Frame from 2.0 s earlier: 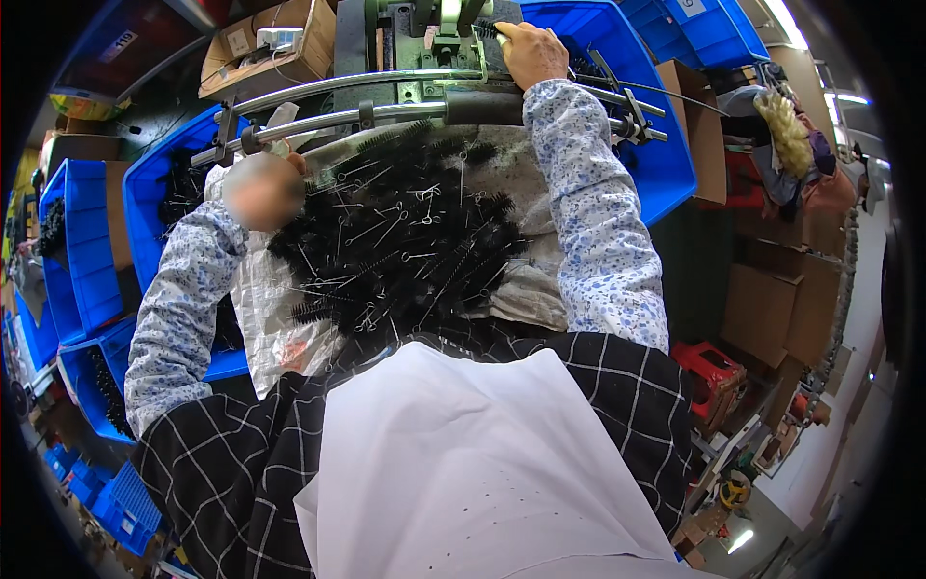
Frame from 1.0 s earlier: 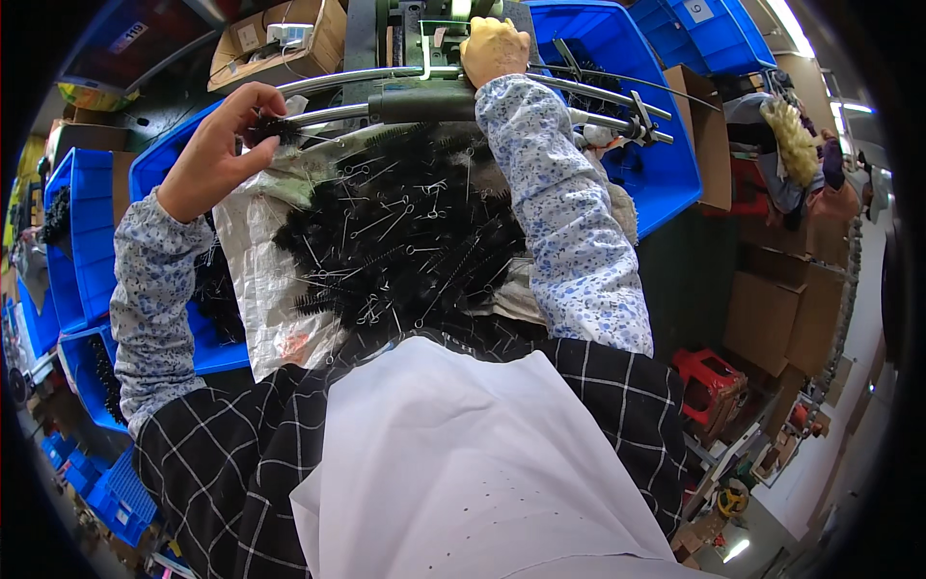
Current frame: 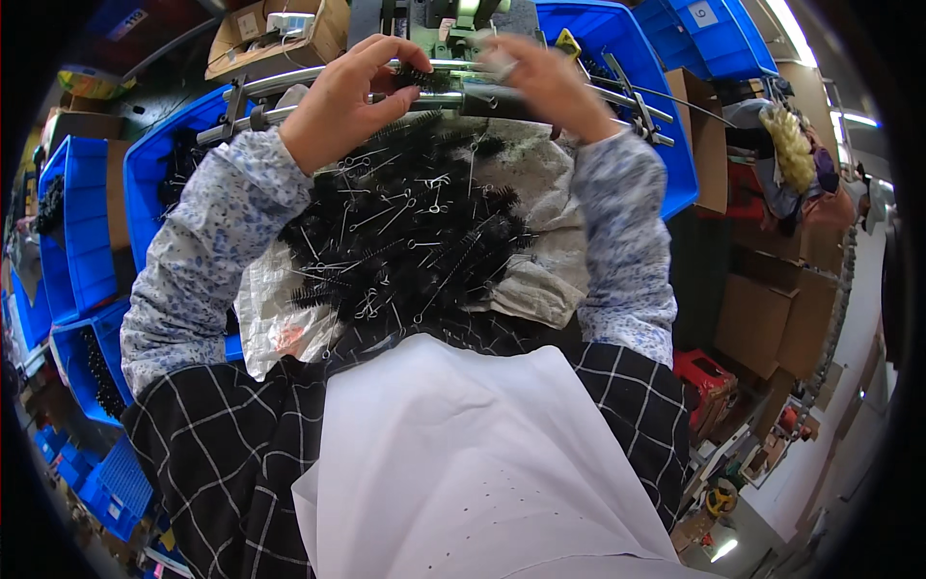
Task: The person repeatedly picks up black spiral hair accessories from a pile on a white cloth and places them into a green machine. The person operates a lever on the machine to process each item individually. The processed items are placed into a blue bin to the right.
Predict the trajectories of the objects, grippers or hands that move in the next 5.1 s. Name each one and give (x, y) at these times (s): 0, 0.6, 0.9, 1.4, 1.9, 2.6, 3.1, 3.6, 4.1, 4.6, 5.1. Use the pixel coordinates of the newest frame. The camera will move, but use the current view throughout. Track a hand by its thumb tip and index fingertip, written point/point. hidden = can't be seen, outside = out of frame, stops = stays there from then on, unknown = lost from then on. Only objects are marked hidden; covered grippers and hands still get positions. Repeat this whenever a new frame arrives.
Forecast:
black spiral wire brush: (421, 78) (515, 24) (511, 24) (513, 22) (470, 23) (636, 13) hidden hidden hidden hidden hidden
black spiral wire brush: hidden (324, 193) (324, 173) (307, 122) (316, 94) (400, 82) (524, 26) (512, 25) (520, 25) (470, 21) (527, 25)
black spiral wire brush: hidden hidden hidden hidden hidden hidden hidden (324, 196) (302, 123) (330, 110) (339, 94)
sliding machine carriage with black handle: (503, 101) (503, 101) (503, 101) (502, 103) (453, 99) (518, 102) (518, 102) (518, 102) (511, 103) (438, 96) (521, 104)
left hand: (409, 96)/(421, 67) (322, 210)/(339, 182) (328, 186)/(338, 160) (325, 140)/(325, 118) (314, 104)/(335, 83) (387, 95)/(403, 69) (325, 186)/(346, 157) (321, 207)/(337, 186) (299, 143)/(311, 113) (318, 128)/(331, 97) (311, 111)/(329, 86)
right hand: (504, 61)/(497, 45) (533, 35)/(529, 21) (524, 34)/(522, 19) (531, 46)/(543, 27) (500, 38)/(509, 32) (608, 23)/(619, 11) (542, 39)/(540, 24) (531, 34)/(527, 21) (538, 43)/(551, 25) (489, 34)/(498, 21) (559, 31)/(557, 23)

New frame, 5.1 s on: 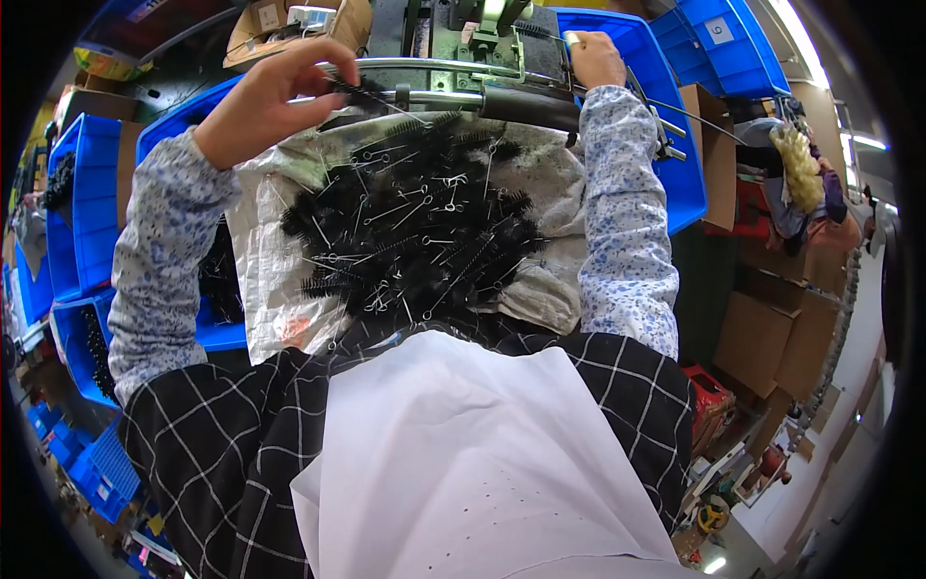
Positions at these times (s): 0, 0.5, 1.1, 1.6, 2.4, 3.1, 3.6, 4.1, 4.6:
black spiral wire brush: (357, 90) (438, 85) (525, 29) (529, 31) (510, 26) hidden hidden hidden hidden
black spiral wire brush: hidden hidden hidden (282, 170) (317, 98) (437, 83) (526, 30) (521, 24) (494, 27)
sliding machine carriage with black handle: (530, 109) (515, 106) (515, 106) (515, 106) (496, 102) (514, 106) (514, 106) (513, 105) (473, 101)
left hand: (329, 105)/(348, 82) (411, 105)/(423, 76) (296, 217)/(313, 200) (287, 187)/(298, 172) (319, 106)/(331, 86) (418, 102)/(429, 74) (320, 232)/(330, 216) (321, 224)/(332, 205) (271, 165)/(287, 145)
right hand: (567, 38)/(566, 30) (485, 75)/(482, 61) (540, 40)/(535, 24) (546, 48)/(557, 28) (537, 49)/(546, 35) (485, 70)/(482, 48) (546, 43)/(541, 24) (539, 37)/(537, 20) (514, 41)/(520, 35)

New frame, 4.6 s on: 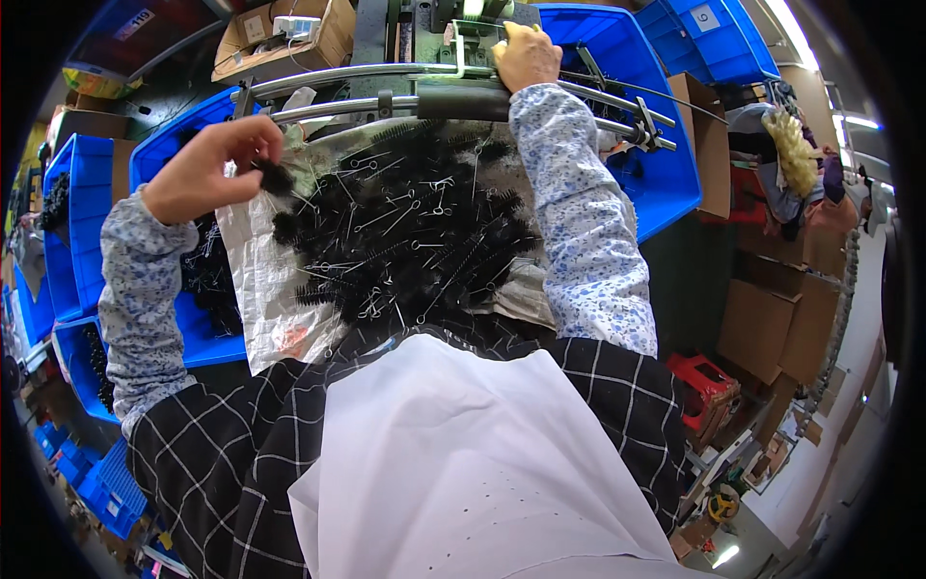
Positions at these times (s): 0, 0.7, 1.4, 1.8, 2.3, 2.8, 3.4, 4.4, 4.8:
black spiral wire brush: (482, 26) (522, 27) hidden hidden hidden hidden hidden hidden hidden
black spiral wire brush: (275, 178) (338, 105) (509, 36) (508, 29) (502, 26) (502, 24) (483, 25) (613, 1) hidden
black spiral wire brush: hidden hidden hidden (305, 227) (290, 168) (291, 170) (275, 129) (374, 94) (446, 58)
sliding machine carriage with black handle: (463, 103) (522, 106) (504, 105) (504, 105) (501, 106) (500, 105) (468, 103) (509, 108) (509, 108)
left hand: (259, 178)/(274, 157) (300, 114)/(326, 77) (309, 201)/(324, 151) (301, 242)/(312, 212) (291, 183)/(302, 165) (292, 184)/(301, 164) (268, 135)/(284, 112) (349, 106)/(369, 74) (319, 177)/(335, 139)
right hand: (502, 40)/(508, 33) (559, 35)/(553, 29) (522, 49)/(515, 34) (524, 39)/(523, 24) (524, 36)/(518, 21) (519, 35)/(512, 20) (500, 43)/(510, 26) (594, 24)/(604, 9) (470, 59)/(468, 53)

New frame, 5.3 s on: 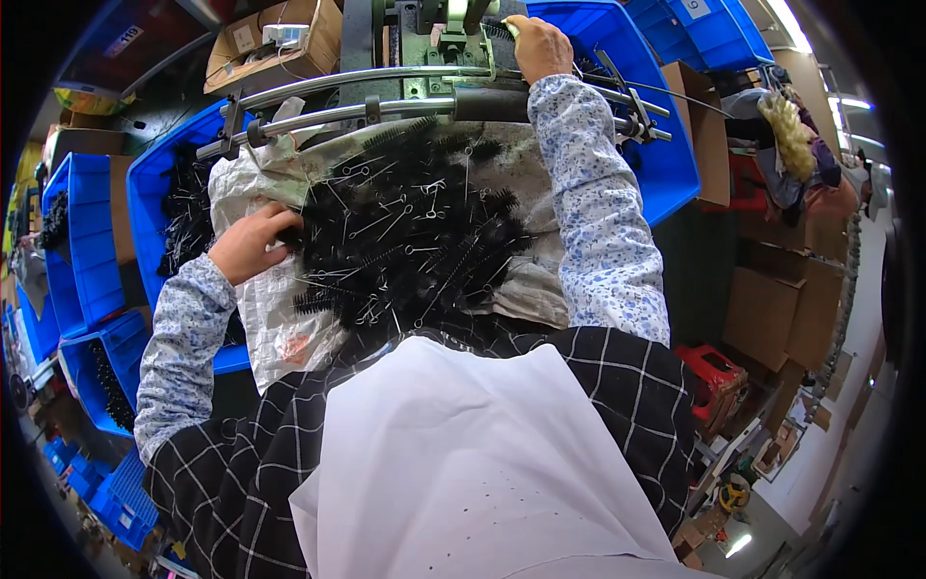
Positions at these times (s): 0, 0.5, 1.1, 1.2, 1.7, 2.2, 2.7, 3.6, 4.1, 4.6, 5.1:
black spiral wire brush: (498, 26) (490, 23) (499, 25) (490, 26) (453, 24) (507, 26) hidden hidden hidden hidden hidden
black spiral wire brush: (289, 236) (289, 205) (254, 178) (252, 181) (283, 149) (301, 114) (407, 101) (500, 28) (491, 25) (477, 25) (474, 27)
black spiral wire brush: hidden hidden hidden hidden hidden hidden hidden hidden (290, 204) (282, 138) (295, 123)
sliding machine carriage with black handle: (493, 104) (492, 105) (496, 106) (487, 104) (427, 103) (507, 105) (494, 105) (494, 105) (494, 105) (467, 105) (465, 103)
left hand: (281, 253)/(297, 226) (290, 224)/(296, 197) (256, 197)/(254, 161) (252, 196)/(248, 155) (276, 165)/(281, 132) (299, 130)/(301, 97) (397, 119)/(406, 86) (315, 243)/(315, 208) (291, 217)/(291, 184) (285, 153)/(280, 122) (288, 140)/(294, 109)
right hand: (519, 29)/(510, 18) (504, 14)/(498, 13) (517, 45)/(528, 28) (511, 42)/(519, 31) (470, 37)/(475, 34) (539, 29)/(540, 25) (553, 57)/(563, 34) (517, 37)/(510, 26) (503, 28)/(499, 17) (497, 43)/(505, 26) (496, 42)/(504, 29)

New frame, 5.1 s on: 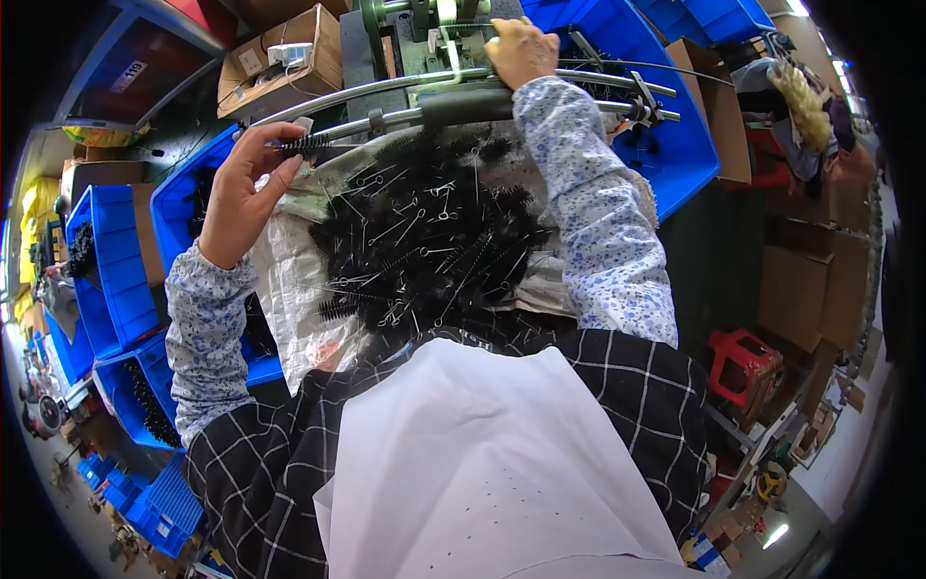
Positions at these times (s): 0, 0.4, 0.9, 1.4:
black spiral wire brush: (466, 29) (498, 21) hidden hidden
black spiral wire brush: (301, 145) (350, 132) (402, 106) (483, 27)
sliding machine carriage with black handle: (466, 106) (508, 102) (499, 100) (499, 100)
left hand: (296, 162)/(298, 132) (336, 151)/(334, 124) (383, 135)/(380, 102) (327, 249)/(338, 221)
right hand: (491, 40)/(497, 26) (534, 22)/(533, 19) (425, 106)/(413, 82) (501, 32)/(494, 18)

